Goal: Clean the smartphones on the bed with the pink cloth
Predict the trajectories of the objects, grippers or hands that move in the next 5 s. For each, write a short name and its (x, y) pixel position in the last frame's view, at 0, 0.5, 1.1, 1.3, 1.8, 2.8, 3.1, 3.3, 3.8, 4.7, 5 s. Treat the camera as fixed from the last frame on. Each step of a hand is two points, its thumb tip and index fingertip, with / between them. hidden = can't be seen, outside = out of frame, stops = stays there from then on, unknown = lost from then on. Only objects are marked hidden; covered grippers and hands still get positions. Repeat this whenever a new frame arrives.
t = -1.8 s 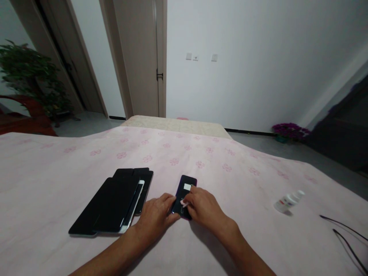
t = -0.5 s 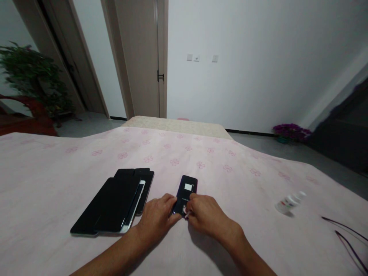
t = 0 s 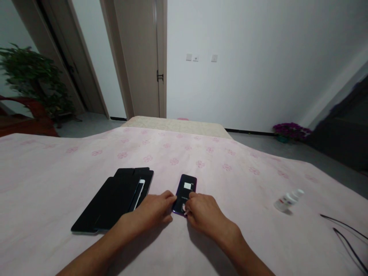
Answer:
dark purple smartphone: (185, 194) (184, 197) (186, 196) (187, 197) (184, 196) (189, 206) stops
small pink cloth: (185, 209) (186, 210) (194, 200) (198, 197) (195, 190) (189, 187) (184, 194) (188, 187) (188, 185) (190, 187) (188, 192)
left hand: (169, 214)/(178, 201) (180, 193)/(198, 192) (174, 198)/(185, 182) (178, 202)/(180, 185) (182, 211)/(173, 198) (178, 225)/(181, 221) (176, 225)/(180, 219) (174, 226)/(180, 221) (174, 225)/(181, 218) (182, 225)/(183, 215) (183, 223)/(182, 216)
right hand: (191, 210)/(189, 211) (193, 211)/(190, 213) (200, 200)/(199, 202) (203, 197)/(203, 199) (201, 193)/(200, 195) (193, 190)/(189, 188) (189, 195)/(185, 194) (192, 189)/(189, 188) (191, 187)/(188, 186) (192, 189)/(189, 190) (193, 193)/(188, 192)

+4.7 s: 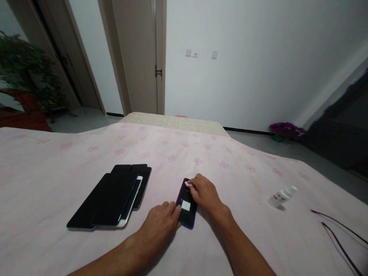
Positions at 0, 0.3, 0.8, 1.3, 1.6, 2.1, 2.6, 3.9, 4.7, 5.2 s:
small pink cloth: (188, 184) (186, 189) (191, 186) (191, 186) (194, 184) (194, 185) stops
left hand: (180, 221)/(180, 212) (181, 219)/(180, 212) (181, 216)/(180, 207) (181, 214)/(180, 206) stops
right hand: (190, 186)/(187, 186) (191, 189)/(186, 189) (194, 187)/(191, 187) (195, 186)/(192, 187) (198, 185)/(195, 186) (198, 186)/(196, 188) stops

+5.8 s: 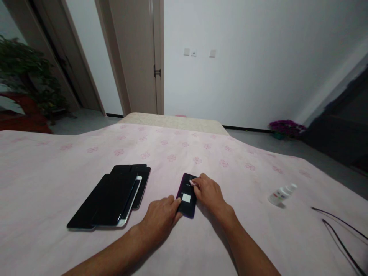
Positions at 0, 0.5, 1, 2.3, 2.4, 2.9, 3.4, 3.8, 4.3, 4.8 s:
dark purple smartphone: (187, 195) (187, 195) (187, 195) (188, 195) (188, 196) (188, 196) (187, 189) (186, 186) (184, 193) (186, 198)
small pink cloth: (192, 182) (191, 181) (187, 182) (199, 182) (198, 182) (202, 183) (201, 183) (202, 185) (197, 187) (195, 183)
left hand: (180, 212)/(180, 204) (181, 211)/(180, 203) (181, 211)/(180, 204) (174, 195)/(182, 192) (178, 196)/(189, 193) (179, 199)/(201, 192) (179, 196)/(179, 181) (183, 196)/(174, 186) (180, 209)/(176, 191) (186, 222)/(181, 198)
right hand: (196, 185)/(193, 184) (194, 184)/(191, 183) (190, 184)/(187, 183) (202, 184)/(200, 183) (202, 183)/(200, 183) (202, 182)/(200, 183) (203, 182)/(201, 182) (204, 185)/(200, 184) (202, 187)/(199, 186) (198, 183)/(195, 184)

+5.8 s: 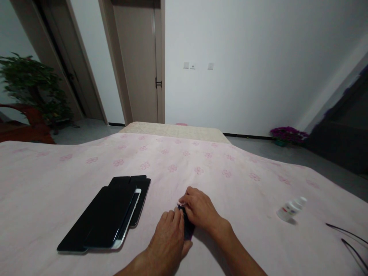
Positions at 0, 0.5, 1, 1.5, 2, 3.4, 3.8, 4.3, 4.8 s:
dark purple smartphone: (187, 221) (188, 212) (189, 212) (186, 203) (189, 210) stops
small pink cloth: (179, 203) (197, 196) (197, 200) (188, 201) (198, 191) (190, 197) (190, 196) (187, 200) (188, 193)
left hand: (189, 240)/(183, 214) (189, 240)/(183, 213) (187, 238)/(183, 212) (179, 219)/(178, 215) (182, 216)/(184, 205) (182, 235)/(185, 217) stops
right hand: (187, 203)/(181, 203) (201, 196)/(200, 200) (200, 198)/(201, 201) (195, 202)/(187, 201) (200, 192)/(196, 191) (193, 199)/(188, 197) (193, 197)/(189, 196) (190, 201)/(186, 200) (190, 195)/(187, 195)

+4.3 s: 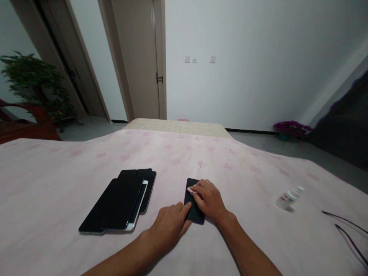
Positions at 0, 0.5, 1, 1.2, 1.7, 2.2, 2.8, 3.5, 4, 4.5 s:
small pink cloth: (191, 190) (192, 184) (194, 184) (191, 189) (191, 190) (191, 189) (193, 186) (198, 182) (197, 181) (195, 179)
right hand: (194, 191)/(190, 190) (194, 186)/(191, 186) (197, 185)/(194, 186) (194, 189)/(191, 191) (194, 189)/(190, 191) (194, 189)/(190, 190) (196, 187)/(192, 188) (201, 185)/(196, 184) (198, 183)/(195, 183) (197, 180)/(194, 180)

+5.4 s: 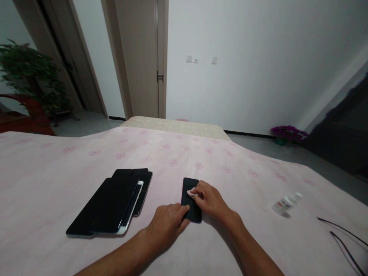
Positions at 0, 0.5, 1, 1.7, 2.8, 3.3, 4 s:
dark purple smartphone: (191, 200) (191, 200) (190, 203) (189, 197) (184, 193) stops
small pink cloth: (191, 192) (192, 194) (192, 205) (200, 191) (189, 192) stops
left hand: (186, 219)/(189, 209) (185, 216)/(189, 209) (178, 189)/(194, 183) (175, 195)/(183, 182) (181, 201)/(177, 189) stops
right hand: (195, 192)/(191, 195) (196, 195)/(192, 198) (195, 206)/(191, 206) (201, 191)/(198, 193) (194, 193)/(191, 195) (194, 191)/(191, 192) (193, 195)/(190, 195)

